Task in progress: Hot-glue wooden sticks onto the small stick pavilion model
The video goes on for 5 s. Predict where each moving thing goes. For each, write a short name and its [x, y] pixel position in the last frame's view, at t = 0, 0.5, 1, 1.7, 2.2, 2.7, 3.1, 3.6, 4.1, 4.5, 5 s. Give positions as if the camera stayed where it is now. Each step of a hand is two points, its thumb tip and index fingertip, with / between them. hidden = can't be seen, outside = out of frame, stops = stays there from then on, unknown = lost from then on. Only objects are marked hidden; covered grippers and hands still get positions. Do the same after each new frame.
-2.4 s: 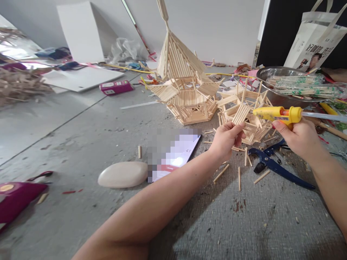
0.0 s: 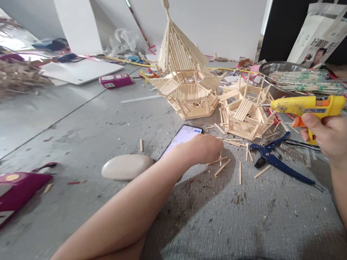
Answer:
yellow hot glue gun: [306, 108] [307, 108] [307, 108] [308, 106] [308, 106] [306, 108] [303, 111] [299, 115] stops
left hand: [216, 154]/[214, 158] [224, 156]/[225, 154] [224, 137]/[223, 141] [215, 134]/[220, 136] [209, 135]/[211, 137] [224, 138]/[225, 141] [241, 132]/[242, 140] [242, 132]/[247, 133] [243, 134]/[248, 133] stops

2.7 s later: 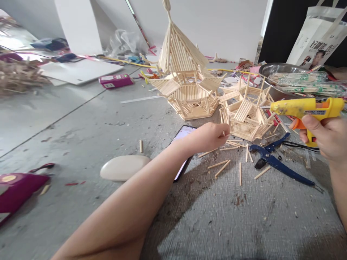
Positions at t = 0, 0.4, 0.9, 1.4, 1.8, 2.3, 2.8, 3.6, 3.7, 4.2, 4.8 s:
yellow hot glue gun: [306, 109] [303, 112] [299, 117] [299, 117] [299, 117] [299, 117] [301, 116] [299, 117] [300, 117] [295, 119] [286, 119]
short wooden stick: hidden [244, 127] [245, 126] [246, 127] [245, 127] [246, 127] [246, 126] [246, 126] [246, 126] [245, 125] [239, 120]
left hand: [224, 139]/[225, 142] [241, 133]/[243, 141] [242, 133]/[247, 134] [243, 135]/[248, 133] [243, 135]/[247, 134] [243, 136]/[248, 135] [244, 136]/[249, 135] [243, 135]/[248, 135] [243, 136]/[248, 135] [243, 135]/[247, 134] [239, 128]/[234, 133]
right hand: [301, 117]/[297, 124] [300, 119]/[295, 127] [296, 126]/[291, 136] [296, 126]/[292, 137] [297, 126]/[293, 137] [296, 125]/[292, 136] [297, 125]/[296, 139] [296, 126]/[298, 140] [296, 126]/[298, 140] [290, 128]/[296, 143] [282, 128]/[290, 140]

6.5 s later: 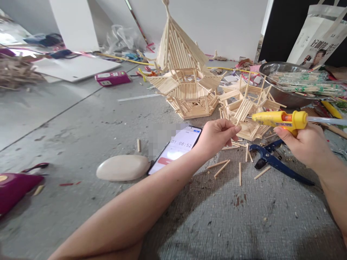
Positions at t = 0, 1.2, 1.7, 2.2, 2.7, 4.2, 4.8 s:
yellow hot glue gun: [280, 120] [290, 116] [298, 112] [292, 114] [290, 114] [287, 112] [287, 112]
short wooden stick: [239, 120] [243, 120] [249, 117] [249, 114] stops
left hand: [240, 128]/[235, 135] [243, 131]/[238, 136] [252, 126]/[244, 132] [249, 122]/[243, 130] stops
right hand: [275, 129]/[279, 134] [285, 125]/[286, 132] [291, 121]/[293, 132] [286, 122]/[285, 128] [284, 121]/[282, 126] [282, 120]/[283, 127] [282, 120]/[285, 129]

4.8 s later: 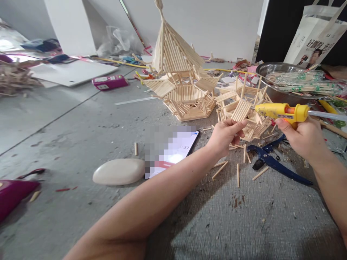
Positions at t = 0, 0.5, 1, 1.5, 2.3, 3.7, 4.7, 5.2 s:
yellow hot glue gun: [283, 112] [284, 112] [284, 112] [285, 112] [286, 111] [287, 111] [287, 111] [294, 110]
short wooden stick: [246, 113] [246, 114] [246, 114] [246, 114] [247, 113] [247, 114] [247, 114] [246, 131]
left hand: [246, 122]/[240, 130] [245, 128]/[241, 129] [245, 124]/[240, 131] [245, 128]/[242, 130] [244, 122]/[242, 129] [246, 124]/[241, 129] [245, 122]/[240, 129] [248, 145]/[241, 147]
right hand: [278, 120]/[282, 129] [278, 120]/[280, 127] [279, 120]/[281, 126] [280, 120]/[283, 128] [279, 120]/[288, 133] [281, 119]/[294, 135] [280, 119]/[293, 136] [286, 118]/[296, 134]

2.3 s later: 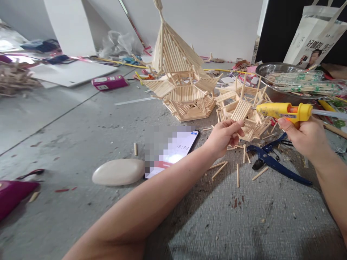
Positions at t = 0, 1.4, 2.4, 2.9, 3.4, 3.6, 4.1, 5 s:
yellow hot glue gun: [285, 111] [287, 111] [287, 111] [294, 110] [295, 110] [295, 110] [300, 109] [305, 107]
short wooden stick: [246, 113] [246, 114] [246, 114] [245, 131] [247, 171] [255, 192] [252, 179] [252, 179]
left hand: [244, 122]/[242, 129] [246, 124]/[241, 129] [245, 122]/[240, 129] [248, 145]/[241, 147] [231, 169]/[229, 177] [238, 184]/[235, 190] [223, 148]/[225, 151] [220, 145]/[221, 149]
right hand: [279, 120]/[287, 133] [280, 119]/[293, 135] [280, 119]/[292, 136] [286, 118]/[295, 134] [288, 119]/[296, 134] [288, 120]/[292, 132] [295, 117]/[290, 129] [299, 116]/[296, 124]

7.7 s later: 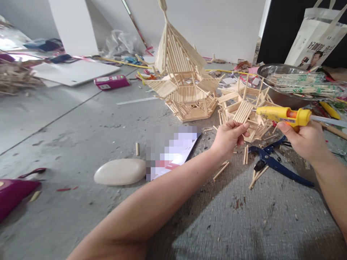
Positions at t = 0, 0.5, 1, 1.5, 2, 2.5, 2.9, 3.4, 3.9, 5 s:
yellow hot glue gun: [284, 116] [284, 116] [284, 116] [283, 116] [285, 116] [285, 116] [288, 114] [293, 112] [297, 111] [300, 112]
left hand: [249, 124]/[243, 130] [249, 124]/[242, 129] [249, 123]/[240, 129] [248, 124]/[238, 130] [248, 123]/[238, 129] [248, 123]/[238, 129] [247, 123]/[241, 130] [248, 124]/[241, 131] [248, 130]/[245, 136] [245, 130]/[245, 137]
right hand: [278, 124]/[278, 125] [278, 124]/[279, 125] [279, 124]/[281, 128] [279, 124]/[279, 126] [280, 124]/[280, 125] [279, 124]/[279, 124] [282, 122]/[280, 128] [287, 120]/[292, 134] [292, 119]/[290, 128] [301, 115]/[295, 125]

